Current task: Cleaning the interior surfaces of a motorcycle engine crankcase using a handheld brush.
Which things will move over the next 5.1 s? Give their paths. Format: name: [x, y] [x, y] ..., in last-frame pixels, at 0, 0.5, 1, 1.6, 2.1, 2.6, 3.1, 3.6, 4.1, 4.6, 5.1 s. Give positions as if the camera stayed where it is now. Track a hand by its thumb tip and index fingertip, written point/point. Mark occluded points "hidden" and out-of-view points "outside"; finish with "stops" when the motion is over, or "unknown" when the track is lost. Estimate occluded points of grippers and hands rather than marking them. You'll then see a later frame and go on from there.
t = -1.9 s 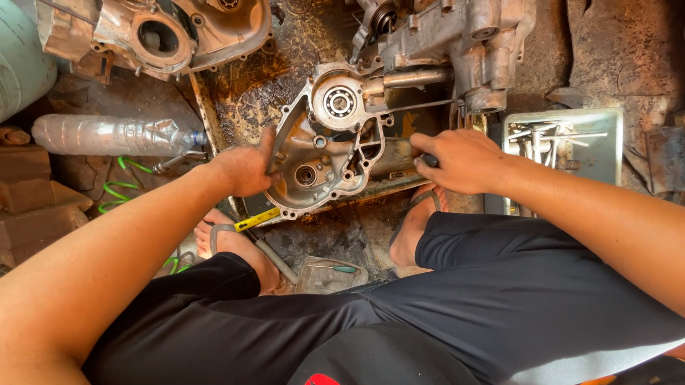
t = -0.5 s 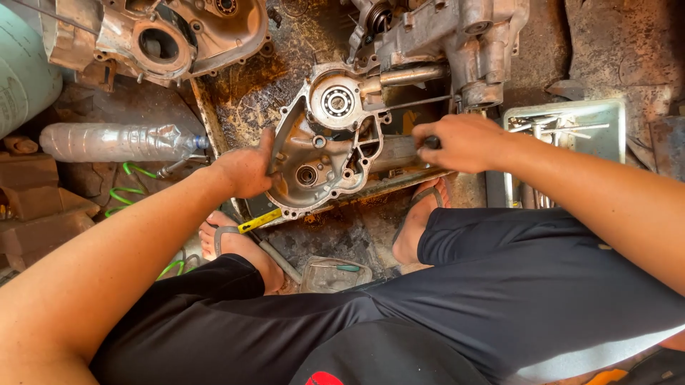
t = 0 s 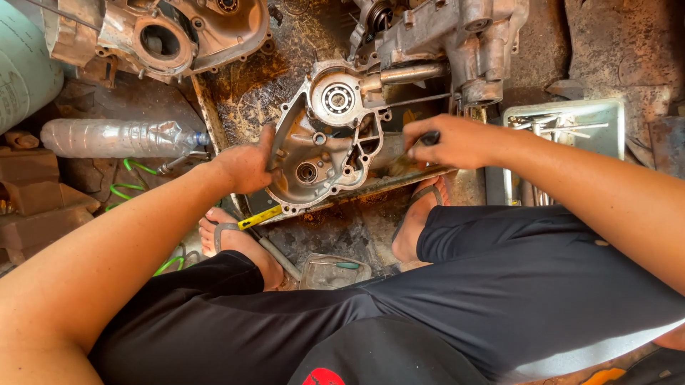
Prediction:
black-handled cleaning brush: [415, 151] [442, 143] [453, 122] [445, 124] [439, 133] [438, 131] [438, 118] [434, 119] [435, 118] [432, 119] [383, 198]
right hand: [420, 153]/[417, 155] [439, 152]/[436, 156] [440, 131]/[435, 127] [435, 132]/[433, 135] [431, 142]/[431, 145] [432, 141]/[433, 146] [427, 120]/[430, 120] [422, 119]/[427, 130] [421, 122]/[424, 130] [423, 123]/[428, 129] [398, 212]/[386, 207]

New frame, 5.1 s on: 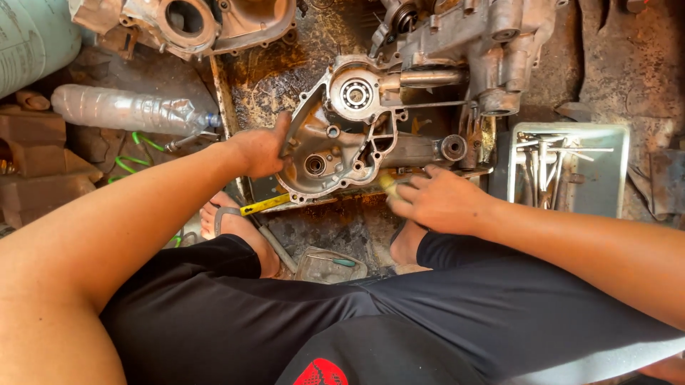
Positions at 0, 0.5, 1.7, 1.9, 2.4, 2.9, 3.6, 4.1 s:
black-handled cleaning brush: [396, 195] [398, 192] [436, 195] [459, 183] [453, 182] [444, 127] [354, 69] [353, 69]
left hand: [298, 167]/[287, 123] [295, 167]/[286, 121] [296, 163]/[289, 120] [297, 163]/[289, 122] [297, 164]/[285, 121] [301, 136]/[284, 123] [300, 127]/[289, 125] [292, 123]/[288, 128]
right hand: [409, 210]/[398, 203] [395, 215]/[395, 205] [435, 200]/[435, 195] [479, 197]/[463, 186] [467, 197]/[452, 188] [426, 145]/[416, 127] [344, 63]/[339, 70] [338, 72]/[346, 73]

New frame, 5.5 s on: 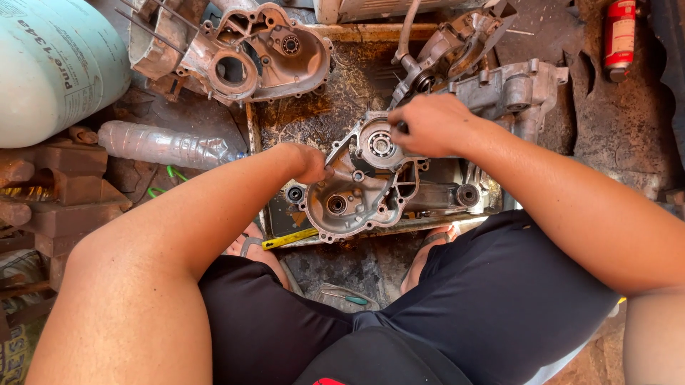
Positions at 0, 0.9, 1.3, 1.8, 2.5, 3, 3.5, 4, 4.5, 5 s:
black-handled cleaning brush: [399, 127] [390, 135] [398, 111] [390, 124] [406, 113] [393, 120] [397, 120] [398, 125] [397, 123] [395, 129]
right hand: [388, 131]/[389, 138] [378, 133]/[374, 138] [388, 114]/[385, 115] [378, 124]/[375, 127] [393, 115]/[397, 116] [381, 123]/[377, 122] [389, 118]/[385, 123] [390, 123]/[384, 123] [391, 125]/[383, 127] [380, 129]/[377, 132]

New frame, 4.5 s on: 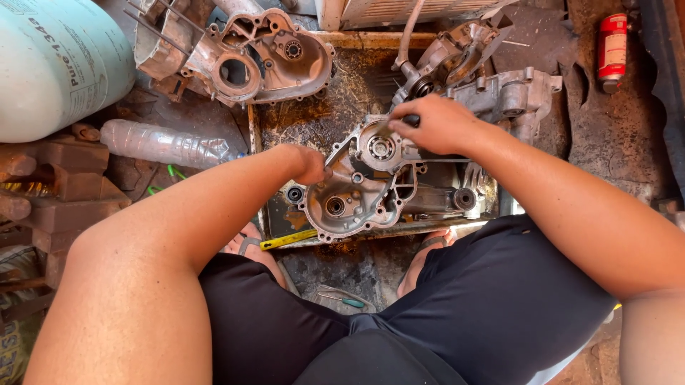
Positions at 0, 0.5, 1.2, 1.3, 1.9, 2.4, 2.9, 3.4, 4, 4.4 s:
black-handled cleaning brush: [397, 124] [394, 130] [405, 126] [402, 137] [401, 124] [391, 123] [411, 126] [435, 127] stops
right hand: [391, 126]/[382, 129] [380, 130]/[377, 133] [393, 129]/[397, 128] [393, 145]/[397, 147] [386, 127]/[386, 126] [379, 124]/[376, 126] [399, 119]/[402, 120] [434, 124]/[434, 131] stops

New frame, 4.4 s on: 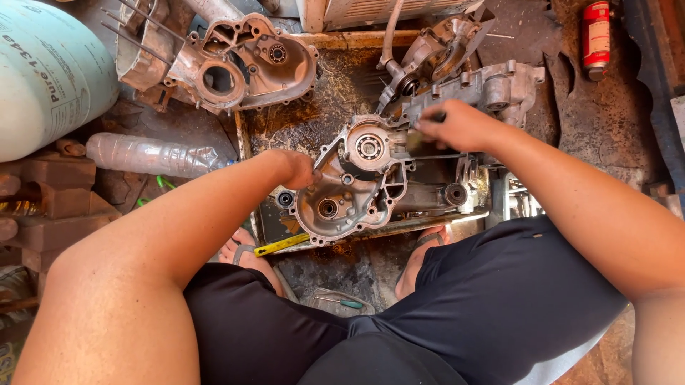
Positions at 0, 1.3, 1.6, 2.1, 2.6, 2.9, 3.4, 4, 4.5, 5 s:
black-handled cleaning brush: [425, 126] [412, 118] [412, 118] [409, 121] [411, 122] [411, 124] [418, 127] [407, 132] [390, 131] [392, 139]
right hand: [420, 127]/[417, 131] [406, 114]/[401, 119] [406, 116]/[400, 120] [409, 116]/[401, 120] [404, 121]/[401, 126] [405, 127]/[405, 134] [410, 131]/[413, 134] [400, 134]/[403, 137] [379, 133]/[379, 134] [383, 141]/[375, 146]

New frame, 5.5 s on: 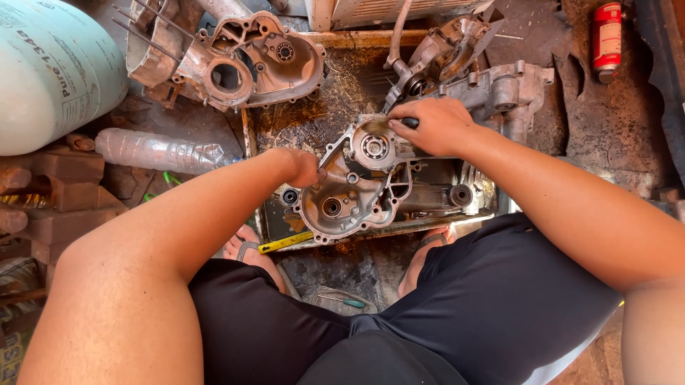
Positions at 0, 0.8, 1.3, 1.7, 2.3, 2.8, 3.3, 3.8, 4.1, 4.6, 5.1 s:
black-handled cleaning brush: [397, 124] [356, 168] [343, 209] [347, 200] [330, 207] [326, 205] [324, 204] [325, 203] [331, 208] [345, 156] [408, 160]
right hand: [389, 122]/[387, 121] [343, 176]/[343, 173] [335, 218]/[338, 218] [343, 209]/[344, 201] [340, 213]/[343, 212] [322, 216]/[328, 214] [317, 213]/[320, 212] [324, 208]/[328, 205] [332, 217]/[340, 214] [338, 175]/[338, 171] [397, 177]/[402, 172]

